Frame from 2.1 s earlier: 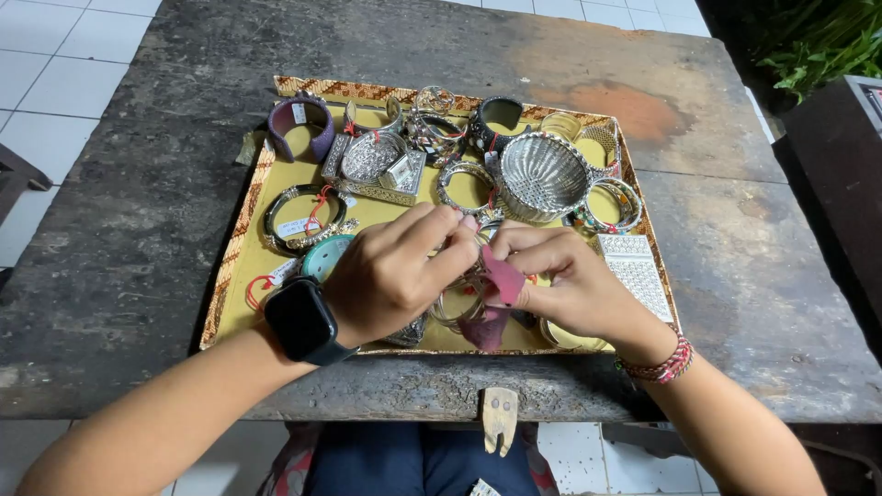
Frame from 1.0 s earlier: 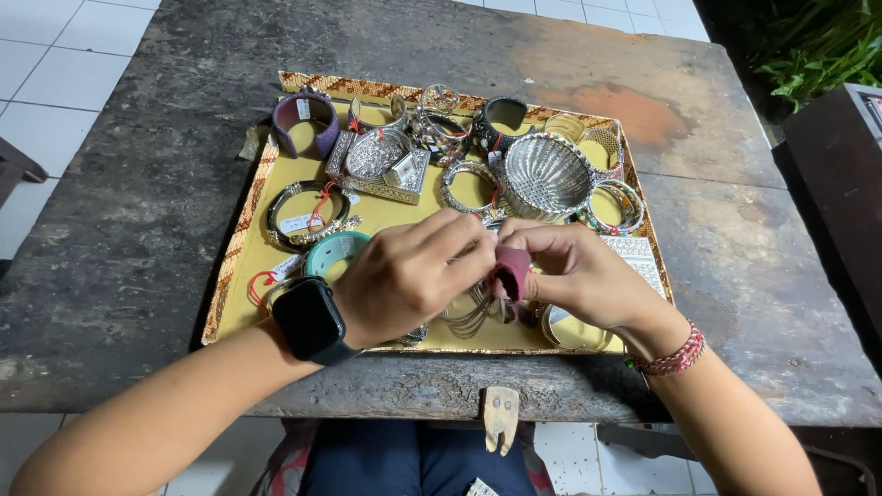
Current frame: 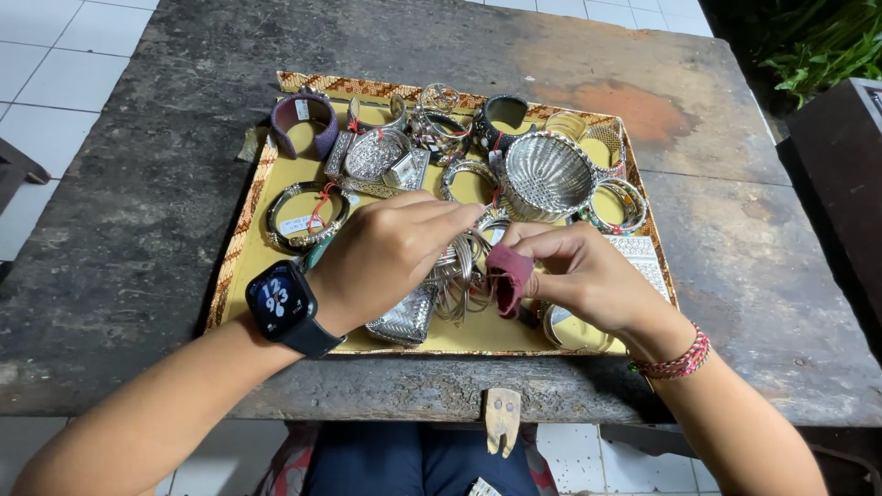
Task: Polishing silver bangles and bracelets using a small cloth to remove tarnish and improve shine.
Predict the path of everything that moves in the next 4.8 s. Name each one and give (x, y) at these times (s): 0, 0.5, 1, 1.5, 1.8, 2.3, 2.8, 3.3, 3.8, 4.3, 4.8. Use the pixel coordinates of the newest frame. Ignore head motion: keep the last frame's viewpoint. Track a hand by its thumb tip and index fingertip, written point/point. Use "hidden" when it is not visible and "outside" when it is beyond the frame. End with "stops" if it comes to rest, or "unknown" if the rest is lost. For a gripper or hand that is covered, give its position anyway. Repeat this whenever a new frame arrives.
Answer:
bunch of thin silver bangles: (463, 271) (473, 282) (475, 244) (471, 242) (453, 209) (450, 247) (488, 270) (478, 251) (480, 255) (482, 265) (481, 292)
maroon polishing cloth: (509, 276) (514, 242) (553, 222) (559, 182) (572, 175) (565, 208) (528, 234) (487, 305) (491, 308) (520, 304) (522, 309)
left hand: (451, 219)/(489, 212) (462, 229)/(485, 227) (453, 196)/(469, 185) (455, 196)/(462, 195) (448, 177)/(453, 180) (470, 218)/(482, 250) (495, 299)/(500, 316) (487, 296)/(489, 300) (481, 288)/(494, 306) (492, 279)/(514, 299) (488, 288)/(513, 294)
right hand: (496, 289)/(498, 298) (509, 263)/(508, 272) (519, 254)/(515, 254) (559, 187)/(531, 191) (584, 151)/(548, 173) (573, 192)/(534, 194) (535, 216)/(542, 206) (536, 250)/(499, 290) (499, 299)/(499, 307) (534, 286)/(532, 303) (534, 299)/(532, 316)

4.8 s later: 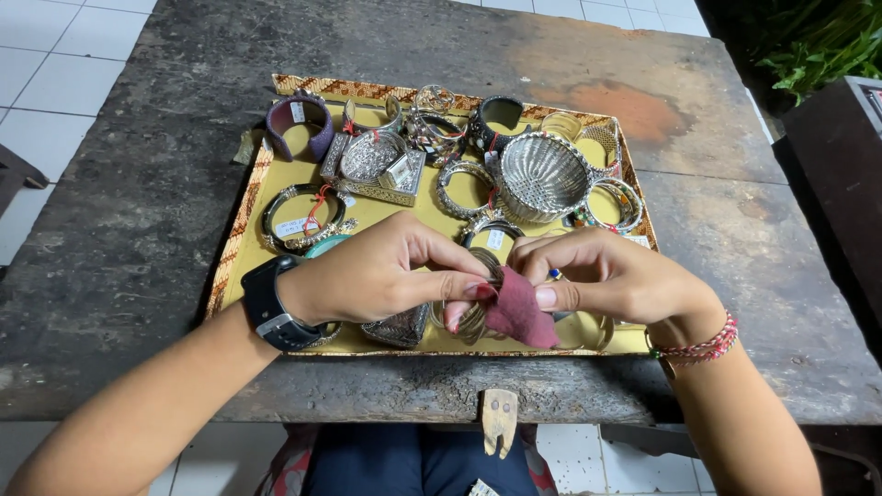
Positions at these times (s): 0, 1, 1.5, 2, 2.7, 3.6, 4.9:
bunch of thin silver bangles: (477, 292) (494, 288) (488, 298) (479, 321) (483, 325) (489, 330) (506, 309)
maroon polishing cloth: (518, 309) (534, 277) (541, 279) (517, 300) (521, 297) (514, 312) (556, 296)
left hand: (484, 288)/(509, 294) (475, 252)/(507, 255) (479, 281)/(505, 295) (491, 293)/(478, 332) (491, 290)/(512, 302) (506, 330)/(489, 347) (496, 307)/(503, 339)
right hand: (530, 298)/(528, 316) (550, 265)/(550, 287) (556, 258)/(548, 280) (526, 280)/(531, 302) (557, 293)/(561, 313) (536, 310)/(561, 327) (589, 297)/(613, 314)

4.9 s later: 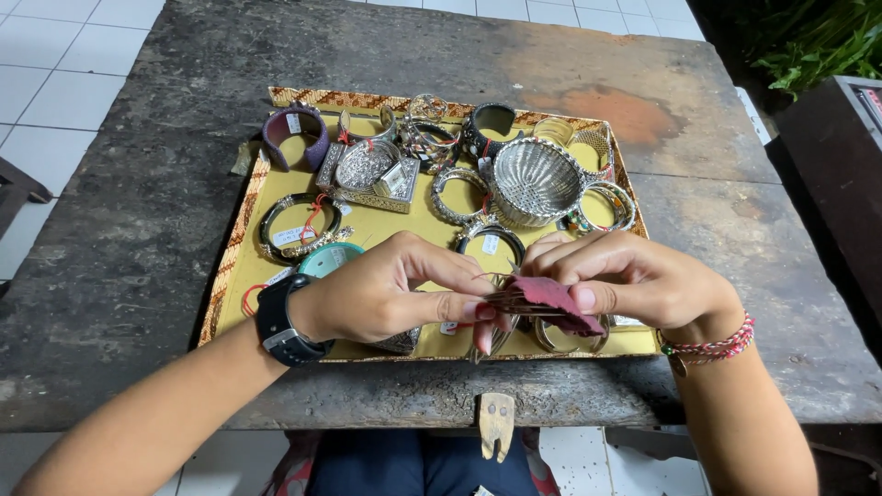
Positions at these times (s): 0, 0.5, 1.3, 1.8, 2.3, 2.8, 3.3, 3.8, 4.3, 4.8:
maroon polishing cloth: (546, 300) (549, 308) (550, 313) (548, 319) (550, 325) stops
left hand: (487, 312)/(495, 343) (487, 320)/(494, 342) (484, 325)/(504, 330) (486, 326)/(504, 333) (487, 328)/(499, 343) stops
right hand: (576, 300)/(603, 317) (576, 306)/(601, 331) (576, 314)/(601, 340) (576, 318)/(600, 337) (575, 322)/(602, 336) (577, 323)/(601, 337) (577, 325)/(603, 339) stops

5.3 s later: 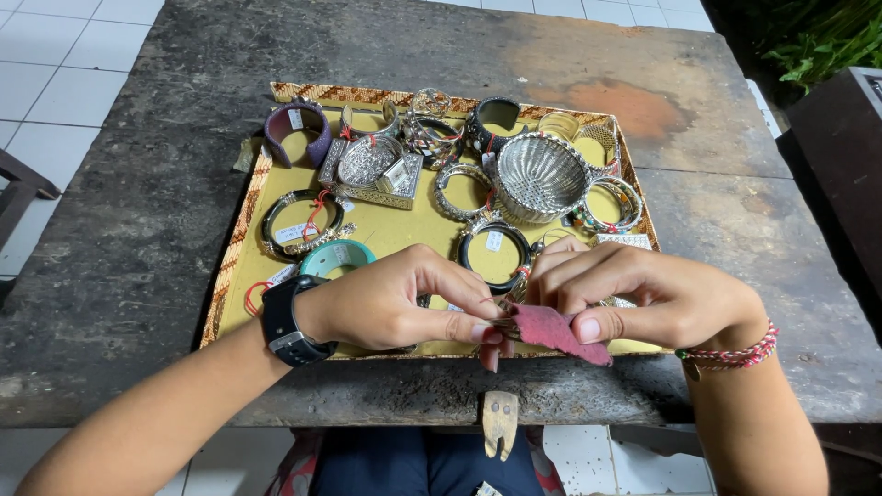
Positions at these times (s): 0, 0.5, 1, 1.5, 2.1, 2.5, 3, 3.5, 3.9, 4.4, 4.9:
bunch of thin silver bangles: (506, 322) (506, 323) (494, 318) (503, 284) (484, 302) (496, 263) (502, 310) (501, 265) (505, 318) (504, 280) (478, 297)
maroon polishing cloth: (554, 331) (555, 333) (528, 299) (552, 251) (521, 254) (546, 223) (505, 251) (551, 220) (499, 269) (545, 233) (515, 241)
left hand: (489, 334)/(503, 340) (490, 338)/(507, 341) (494, 316)/(502, 330) (478, 268)/(506, 271) (491, 272)/(513, 270) (470, 246)/(504, 246) (494, 279)/(504, 308) (477, 252)/(509, 257) (487, 291)/(499, 312) (478, 263)/(514, 267) (480, 264)/(506, 283)
right hand: (580, 331)/(607, 340) (582, 334)/(609, 343) (546, 300)/(571, 328) (578, 258)/(556, 284) (535, 252)/(550, 293) (572, 230)/(537, 258) (524, 243)/(527, 283) (582, 216)/(552, 251) (514, 261)/(523, 299) (575, 232)/(553, 271) (532, 242)/(514, 283)

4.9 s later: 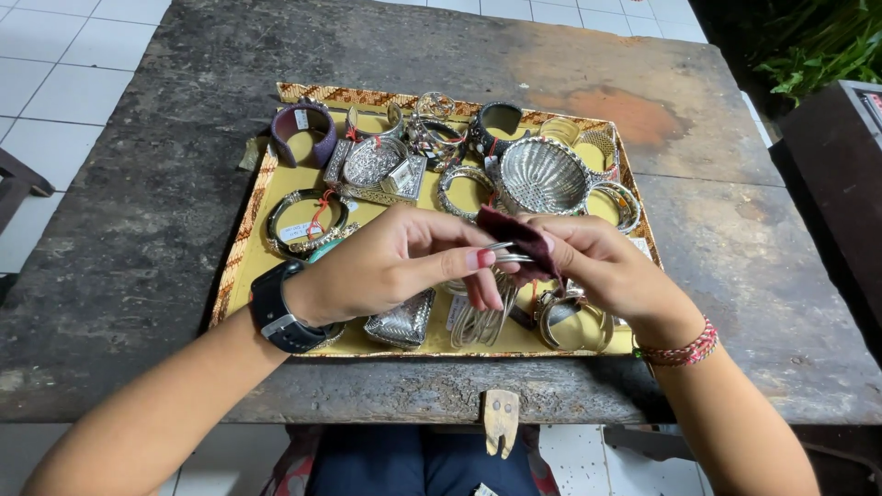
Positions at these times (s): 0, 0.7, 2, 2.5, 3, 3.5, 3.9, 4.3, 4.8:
bunch of thin silver bangles: (485, 292) (496, 272) (487, 267) (480, 284) (481, 289) (487, 272) (481, 284) (510, 219) (495, 233)
maroon polishing cloth: (520, 240) (543, 234) (535, 222) (522, 247) (523, 252) (528, 235) (522, 243) (546, 201) (513, 227)
left hand: (488, 259)/(512, 279) (468, 235)/(503, 242) (462, 219)/(493, 233) (483, 247)/(516, 252) (484, 252)/(518, 255) (472, 231)/(496, 248) (486, 245)/(503, 231) (482, 242)/(492, 243) (490, 274)/(494, 277)
right hand: (536, 241)/(518, 281) (565, 249)/(528, 266) (553, 247)/(527, 270) (535, 257)/(493, 265) (547, 268)/(496, 266) (552, 263)/(503, 258) (543, 246)/(509, 265) (546, 227)/(515, 225) (519, 243)/(512, 237)

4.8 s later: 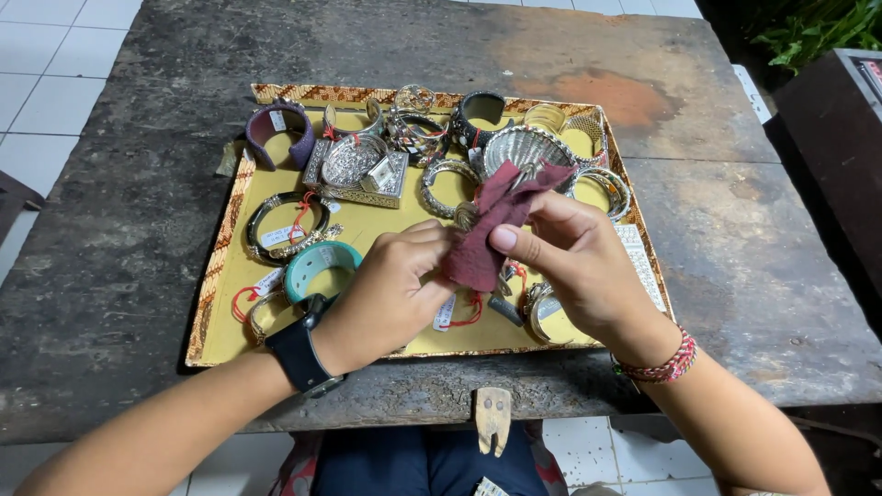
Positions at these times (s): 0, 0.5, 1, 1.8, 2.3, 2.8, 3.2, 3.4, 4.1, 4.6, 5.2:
bunch of thin silver bangles: (475, 227) (494, 254) (480, 243) (480, 239) (468, 232) (471, 236) (471, 239) (478, 242) (465, 234) (461, 233) (482, 242)
maroon polishing cloth: (493, 220) (487, 233) (508, 211) (514, 207) (487, 232) (509, 215) (508, 217) (519, 203) (494, 238) (490, 232) (514, 195)
left hand: (473, 270)/(477, 273) (477, 279)/(492, 278) (489, 286)/(466, 307) (472, 276)/(484, 279) (477, 277)/(489, 280) (482, 279)/(478, 288) (471, 265)/(455, 289) (482, 276)/(492, 268) (475, 283)/(482, 295) (476, 272)/(477, 289) (484, 283)/(497, 282)
right hand: (500, 237)/(494, 231) (490, 234)/(480, 234) (511, 207)/(496, 229) (521, 199)/(505, 216) (478, 253)/(467, 247) (513, 219)/(485, 209) (508, 220)/(487, 215) (527, 196)/(515, 213) (479, 244)/(473, 247) (468, 256)/(463, 250) (508, 187)/(500, 218)

